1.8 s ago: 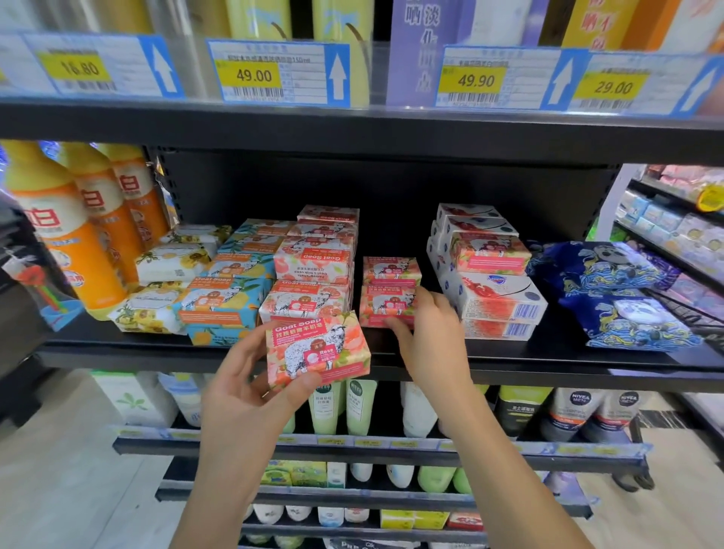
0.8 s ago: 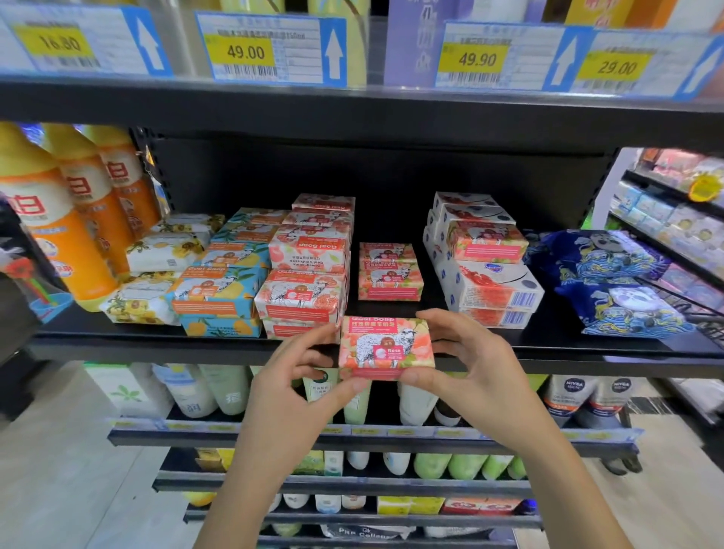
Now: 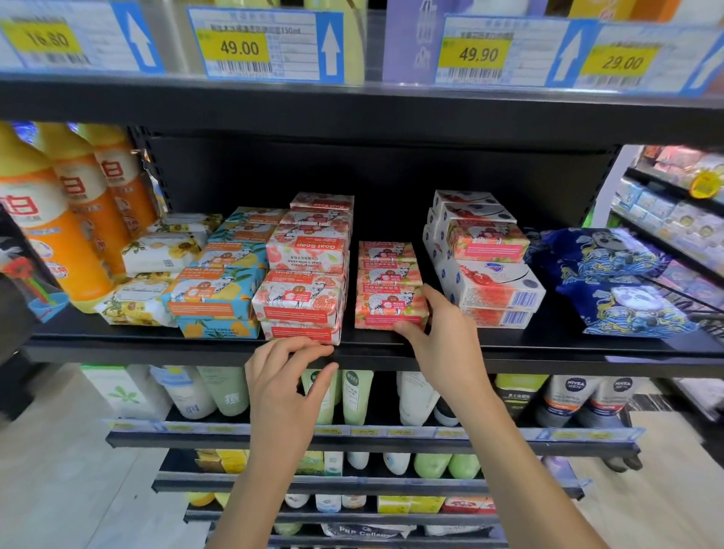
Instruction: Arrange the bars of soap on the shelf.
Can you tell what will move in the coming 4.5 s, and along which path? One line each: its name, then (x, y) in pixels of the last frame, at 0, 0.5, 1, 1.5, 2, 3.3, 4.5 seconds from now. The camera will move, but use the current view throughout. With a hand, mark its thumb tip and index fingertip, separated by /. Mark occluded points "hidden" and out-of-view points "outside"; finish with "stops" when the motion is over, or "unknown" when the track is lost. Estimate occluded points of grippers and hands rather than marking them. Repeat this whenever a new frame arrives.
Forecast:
pink goat soap box: (489, 240) (490, 239) (488, 240) (470, 239) (385, 237) (391, 242) (391, 242)
white and red Safeguard soap box: (477, 212) (477, 212) (477, 212) (477, 212) (477, 212) (485, 215) (606, 364)
left hand: (334, 364)/(329, 351) (335, 364)/(330, 351) (336, 366)/(330, 351) (342, 364)/(334, 351) (342, 363)/(332, 351) (341, 365)/(332, 350) (507, 366)/(492, 339)
right hand: (397, 321)/(415, 287) (476, 259)/(511, 222) (475, 260)/(502, 227) (458, 259)/(495, 223) (378, 255)/(407, 225) (478, 237)/(499, 211) (591, 354)/(570, 326)

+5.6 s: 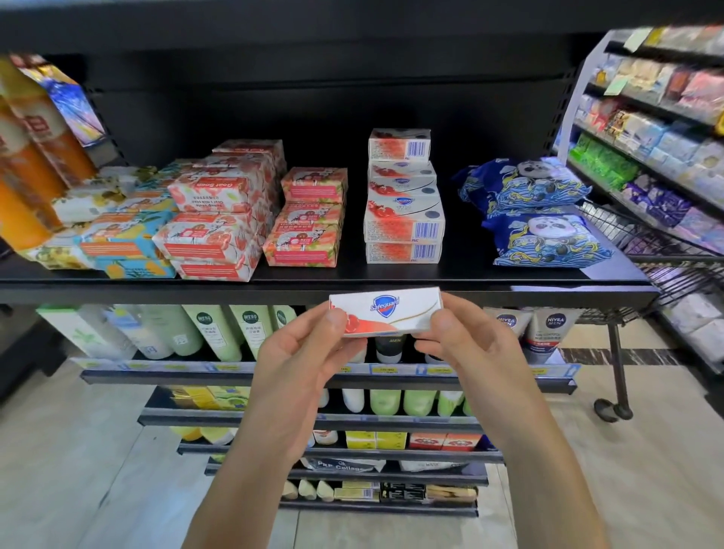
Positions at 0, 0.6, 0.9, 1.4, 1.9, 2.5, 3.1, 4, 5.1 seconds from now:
white and red Safeguard soap box: (386, 311) (389, 319) (386, 319) (388, 329) (396, 323) (385, 323) (380, 324) (320, 221) (308, 202)
left hand: (343, 310)/(351, 312) (348, 312)/(345, 291) (337, 318)/(362, 316) (344, 333)/(348, 302) (335, 324)/(361, 313) (343, 324)/(354, 319) (311, 312)/(342, 309) (307, 292)/(289, 259) (318, 299)/(307, 275)
right hand: (428, 317)/(422, 292) (428, 346)/(424, 300) (420, 363)/(424, 291) (429, 331)/(415, 313) (427, 337)/(424, 298) (431, 320)/(417, 307) (415, 358)/(425, 296) (331, 256)/(346, 196) (400, 241)/(427, 191)

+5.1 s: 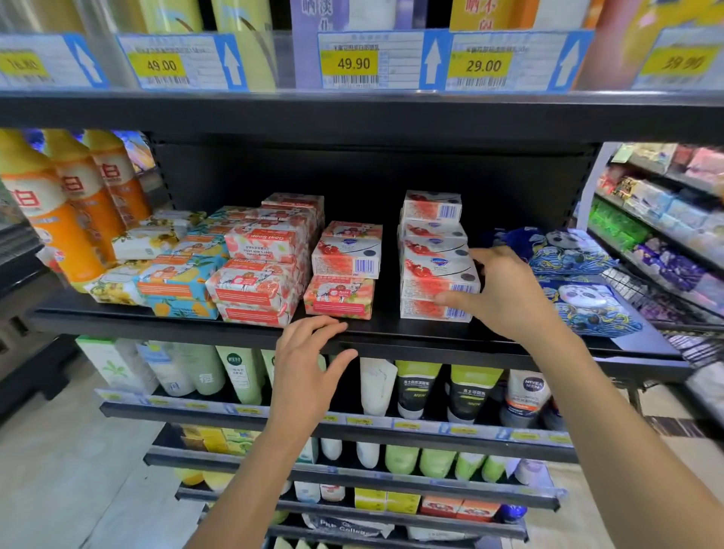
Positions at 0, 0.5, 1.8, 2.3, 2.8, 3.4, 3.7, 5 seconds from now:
white and red Safeguard soap box: (439, 275) (437, 292) (413, 382) (408, 393) (415, 399) (413, 401) (417, 402) (423, 403)
left hand: (352, 350)/(343, 326) (359, 341)/(351, 311) (355, 376)/(379, 374) (367, 383)/(374, 380) (380, 395)/(367, 359) (373, 404)/(372, 375) (378, 405)/(371, 372) (379, 404)/(378, 368)
right hand: (436, 300)/(462, 253) (439, 323)/(463, 259) (445, 407)/(442, 359) (445, 392)/(434, 368) (448, 422)/(439, 364) (441, 414)/(439, 364) (451, 401)/(441, 382) (459, 402)/(452, 381)

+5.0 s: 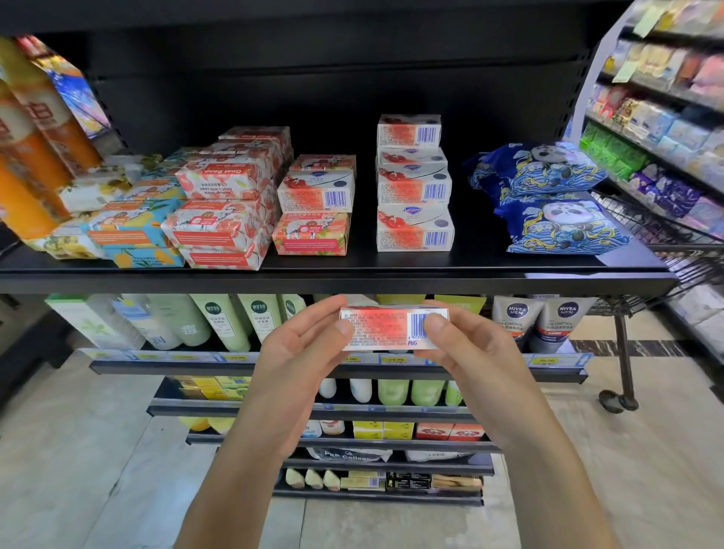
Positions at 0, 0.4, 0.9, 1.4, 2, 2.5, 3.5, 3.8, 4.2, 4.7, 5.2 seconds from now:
white and red Safeguard soap box: (394, 328) (379, 324) (345, 271) (308, 213) stops
white and red Safeguard soap box: (414, 182) (414, 182) (414, 182) (414, 182) (411, 178) (412, 180) (380, 309) (391, 321) (393, 312) (388, 322) (386, 318)
left hand: (347, 332)/(349, 300) (332, 317)/(352, 311) (318, 285)/(311, 254) (306, 296)/(296, 270) (307, 294)/(297, 270) (306, 291)/(298, 268) (344, 299)/(342, 286) (354, 317)/(348, 286) (333, 297)/(360, 301) (330, 327)/(342, 297) (330, 305)/(339, 285)
right hand: (431, 324)/(426, 306) (412, 363)/(417, 295) (364, 306)/(377, 238) (313, 229)/(340, 198) (408, 198)/(421, 173) (415, 202)/(438, 167) (421, 317)/(420, 271) (413, 322)/(411, 292) (427, 344)/(432, 290) (443, 318)/(417, 297) (427, 349)/(431, 285)

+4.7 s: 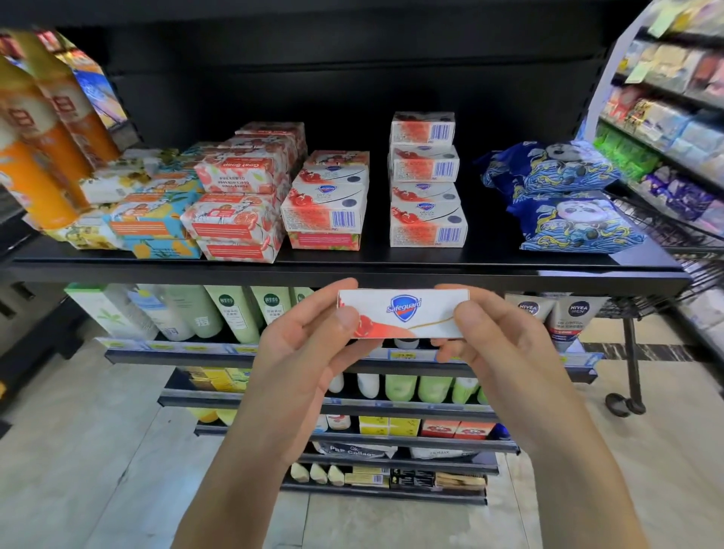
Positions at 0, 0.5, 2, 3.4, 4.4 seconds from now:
white and red Safeguard soap box: (404, 314) (402, 310) (402, 314) (386, 305) (335, 140)
left hand: (348, 318)/(357, 289) (348, 296)/(355, 278) (348, 311)/(371, 311) (335, 307)/(337, 288) (338, 286)/(335, 263)
right hand: (461, 309)/(432, 291) (442, 342)/(446, 279) (437, 337)/(434, 286) (405, 347)/(426, 268) (349, 140)/(367, 121)

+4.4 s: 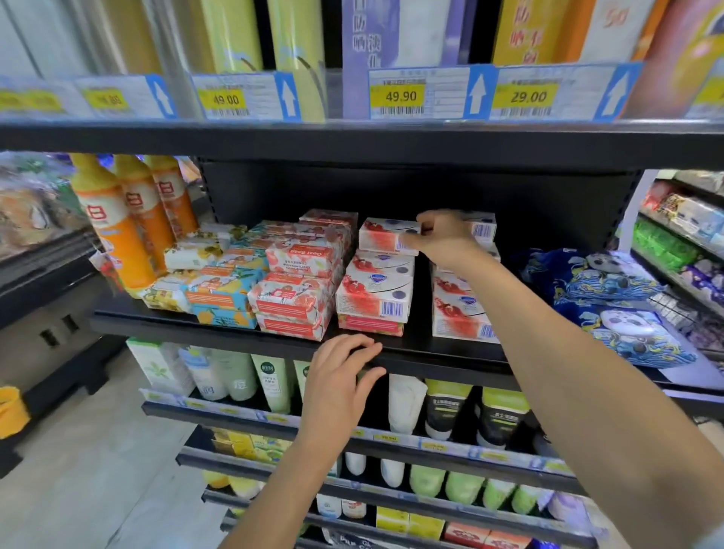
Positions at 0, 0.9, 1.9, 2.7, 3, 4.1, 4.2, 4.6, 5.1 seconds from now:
white and red Safeguard soap box: (477, 224) (465, 225) (454, 395) (461, 403) (462, 404) (454, 422) (453, 420) (451, 422) (462, 431)
left hand: (380, 370)/(378, 347) (378, 367)/(376, 345) (403, 394)/(399, 370) (414, 397)/(410, 375) (413, 389)/(429, 397) (398, 405)/(412, 389) (393, 406)/(414, 400) (403, 418)/(411, 395) (414, 431)/(416, 395)
right hand: (400, 235)/(416, 218) (466, 237)/(479, 224) (461, 435)/(487, 360) (490, 411)/(492, 370) (496, 428)/(496, 375) (482, 469)/(489, 393) (478, 473)/(487, 394) (491, 441)/(489, 382) (493, 436)/(491, 401)

